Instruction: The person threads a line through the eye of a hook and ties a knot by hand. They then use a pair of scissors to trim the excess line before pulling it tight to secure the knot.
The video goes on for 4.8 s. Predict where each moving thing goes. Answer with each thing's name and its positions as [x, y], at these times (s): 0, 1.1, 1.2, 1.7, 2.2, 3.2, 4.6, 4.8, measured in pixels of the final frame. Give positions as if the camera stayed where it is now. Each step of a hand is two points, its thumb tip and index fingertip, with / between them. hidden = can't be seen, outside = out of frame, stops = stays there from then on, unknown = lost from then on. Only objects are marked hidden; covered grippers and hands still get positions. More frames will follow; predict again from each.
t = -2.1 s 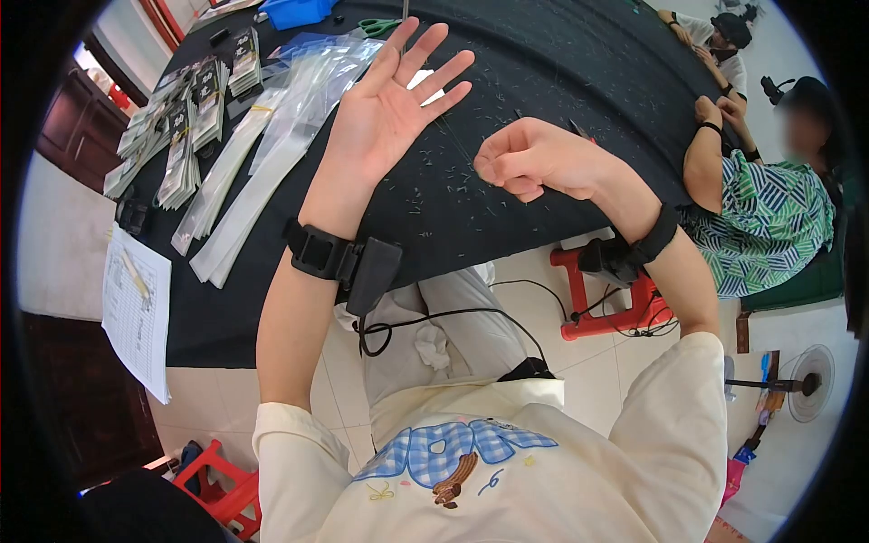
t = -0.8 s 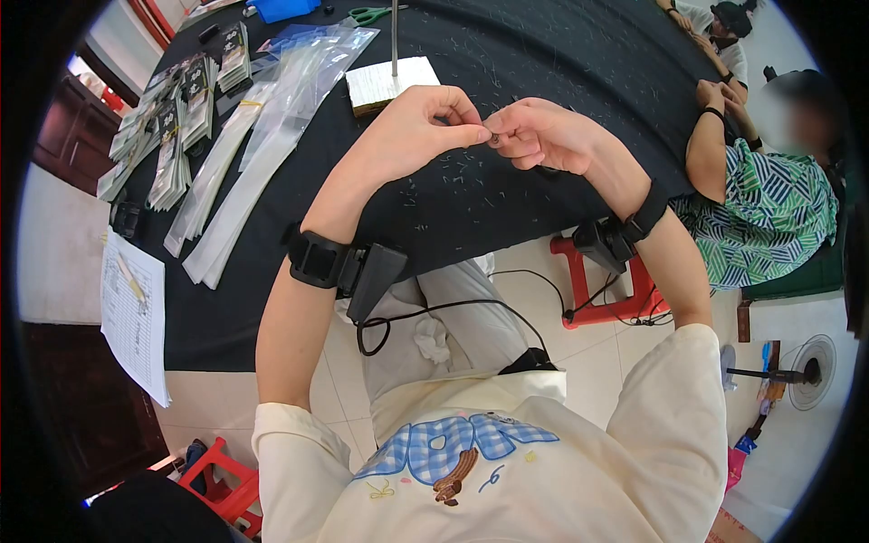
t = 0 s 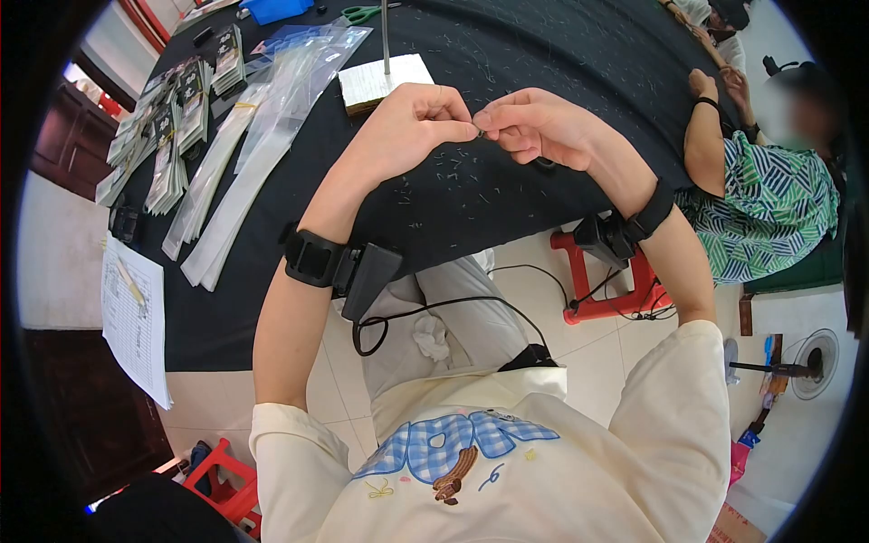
small fishing hook with thin green line: [481, 132] [479, 135] [479, 136] [482, 137] [462, 162] [493, 138] [483, 112] [483, 114]
left hand: [476, 131]/[468, 133] [478, 131]/[469, 135] [479, 133]/[469, 136] [466, 103]/[474, 98] [382, 43]/[392, 20] [489, 134]/[485, 136] [470, 112]/[472, 114] [471, 116]/[471, 117]
right hand: [482, 123]/[496, 136] [489, 135]/[480, 140] [488, 137]/[478, 140] [492, 139]/[486, 145] [476, 167]/[474, 166] [510, 145]/[512, 138] [499, 124]/[499, 111] [501, 121]/[499, 105]

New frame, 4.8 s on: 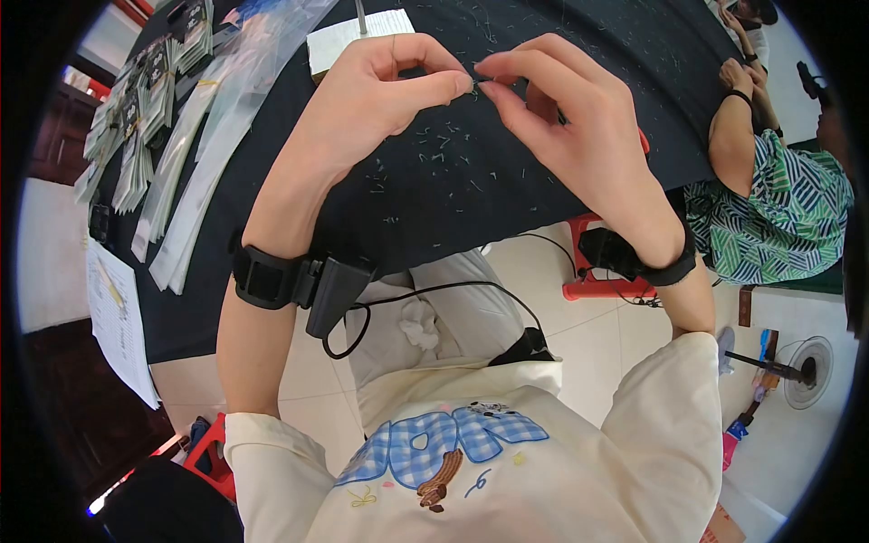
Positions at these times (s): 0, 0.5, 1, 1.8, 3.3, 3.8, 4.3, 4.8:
right hand: [502, 93]/[499, 71] [489, 114]/[489, 99] [493, 118]/[488, 98] [498, 90]/[507, 76] [512, 94]/[512, 86] [507, 97]/[505, 89] [501, 110]/[506, 95] [496, 107]/[497, 94]

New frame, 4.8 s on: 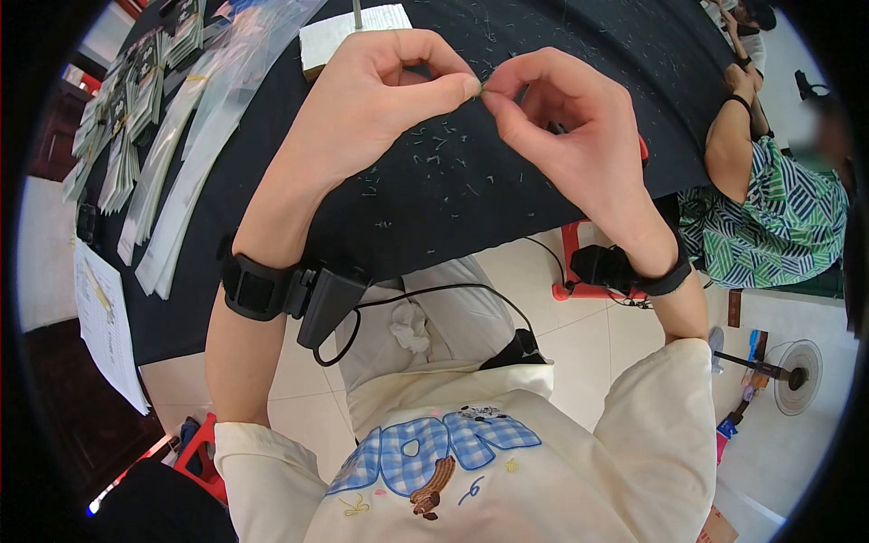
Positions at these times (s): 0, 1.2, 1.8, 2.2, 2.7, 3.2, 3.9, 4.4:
left hand: [467, 89]/[466, 88] [453, 86]/[454, 89] [461, 81]/[463, 87] [465, 81]/[467, 92] [463, 75]/[468, 90] [467, 78]/[476, 96] [471, 96]/[476, 106] [460, 80]/[465, 93]
right hand: [498, 109]/[500, 96] [514, 103]/[521, 83] [504, 99]/[500, 84] [507, 99]/[503, 83] [507, 99]/[504, 81] [507, 106]/[504, 85] [507, 112]/[503, 93] [507, 105]/[513, 89]

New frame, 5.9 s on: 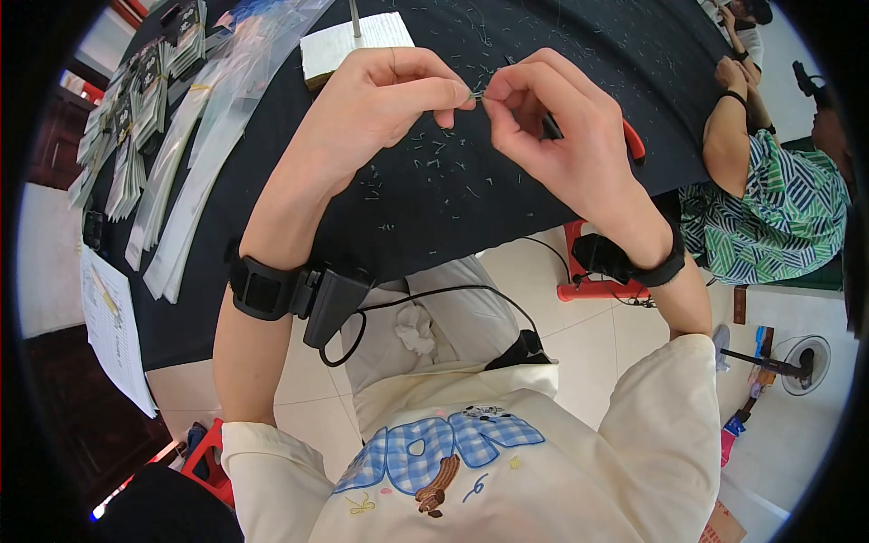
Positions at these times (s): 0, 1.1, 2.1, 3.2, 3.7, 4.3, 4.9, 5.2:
small fishing hook with thin green line: [477, 95] [476, 93] [482, 100] [454, 6] [466, 19] [477, 36] [502, 39] [505, 40]
red and black needle-nose pliers: [631, 136] [631, 136] [631, 136] [614, 101] [617, 110] [644, 95] [598, 170] [592, 179]
right hand: [498, 112]/[504, 97] [497, 102]/[495, 88] [501, 105]/[499, 91] [617, 127]/[629, 113] [632, 132]/[622, 118] [633, 127]/[603, 108] [623, 205]/[552, 206] [591, 231]/[561, 221]

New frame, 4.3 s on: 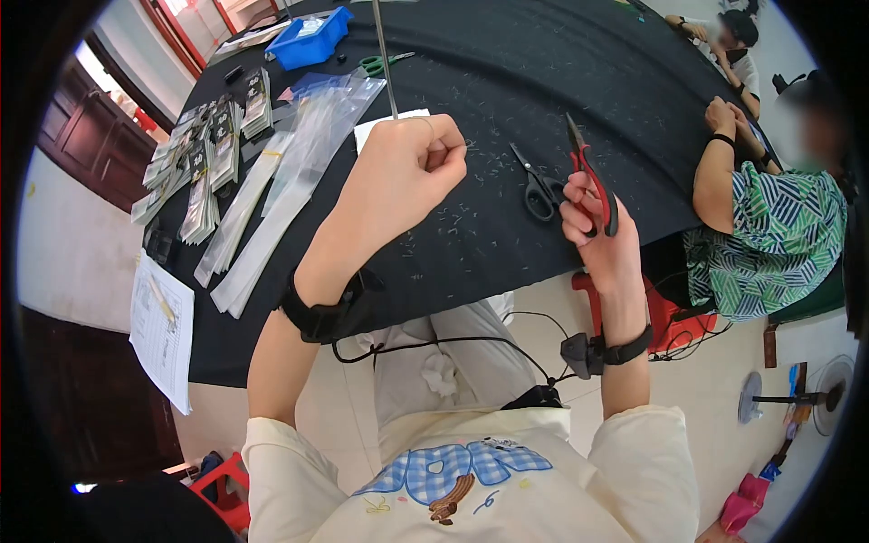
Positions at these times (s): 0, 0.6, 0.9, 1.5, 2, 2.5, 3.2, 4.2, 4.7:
small fishing hook with thin green line: [468, 144] [478, 148] [480, 149] [491, 157] [480, 187] [475, 187] [470, 222] [466, 227] [462, 231]
red and black needle-nose pliers: [587, 166] [526, 223] [529, 229] [529, 222] [517, 254] [514, 252] [531, 258] [506, 272] [506, 275]
left hand: [455, 156]/[453, 155] [465, 170]/[460, 168] [467, 172]/[462, 170] [473, 178]/[472, 176] [467, 209]/[465, 208] [465, 209]/[463, 211] [461, 228]/[461, 230] [454, 240]/[454, 241] [453, 241]/[453, 242]
right hand: [594, 189]/[570, 179] [566, 246]/[518, 251] [547, 267]/[526, 262] [534, 268]/[521, 258] [536, 301]/[516, 285] [562, 285]/[511, 286] [545, 300]/[542, 290] [509, 324]/[536, 305] [513, 320]/[542, 304]

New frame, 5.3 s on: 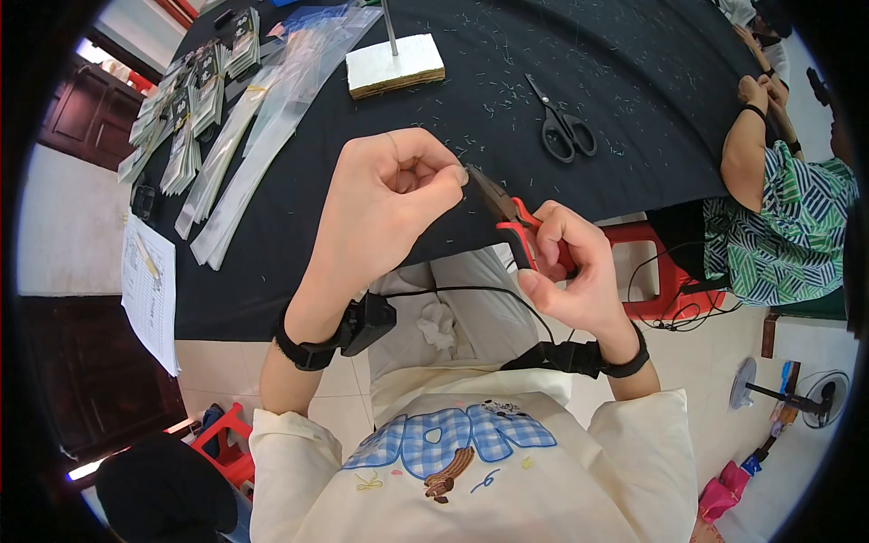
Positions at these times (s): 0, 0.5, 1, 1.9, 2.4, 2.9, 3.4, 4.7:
small fishing hook with thin green line: [467, 168] [461, 165] [455, 166] [461, 165] [458, 172] [457, 171] [459, 176] [450, 174]
red and black needle-nose pliers: [519, 223] [522, 221] [545, 201] [501, 223] [495, 222] [498, 222] [498, 225] [640, 104]
left hand: [461, 180]/[458, 182] [456, 175]/[453, 181] [443, 172]/[444, 176] [448, 173]/[448, 177] [451, 179]/[449, 184] [453, 181]/[450, 186] [456, 182]/[453, 188] [432, 177]/[442, 188]
right hand: [524, 281]/[558, 264] [528, 280]/[535, 260] [544, 260]/[539, 241] [496, 334]/[522, 270] [496, 312]/[529, 268] [507, 292]/[540, 266] [492, 292]/[537, 269] [633, 135]/[639, 130]

